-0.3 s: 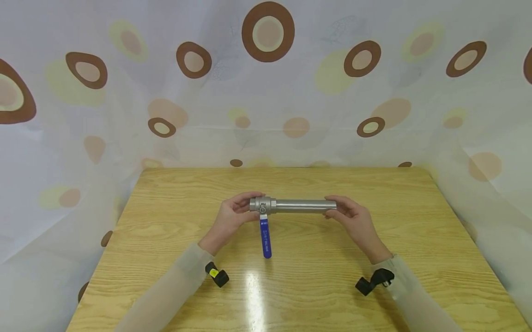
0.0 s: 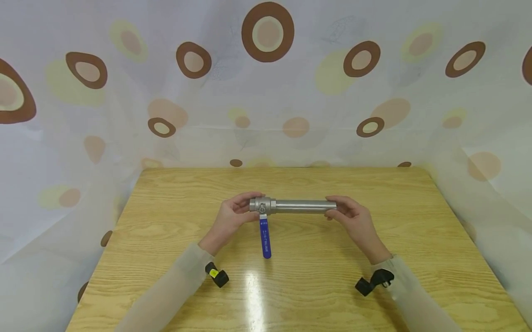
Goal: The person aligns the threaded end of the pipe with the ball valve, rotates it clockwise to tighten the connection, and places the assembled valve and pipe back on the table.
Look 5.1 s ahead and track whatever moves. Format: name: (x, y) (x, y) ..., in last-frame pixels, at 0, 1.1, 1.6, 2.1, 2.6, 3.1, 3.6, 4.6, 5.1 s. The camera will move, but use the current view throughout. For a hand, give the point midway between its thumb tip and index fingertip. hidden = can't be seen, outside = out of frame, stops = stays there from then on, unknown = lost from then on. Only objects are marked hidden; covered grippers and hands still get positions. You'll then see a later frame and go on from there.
right hand: (331, 203) (331, 203) (331, 205) (331, 206) (330, 208) (330, 208) (327, 210) (322, 213) (322, 213)

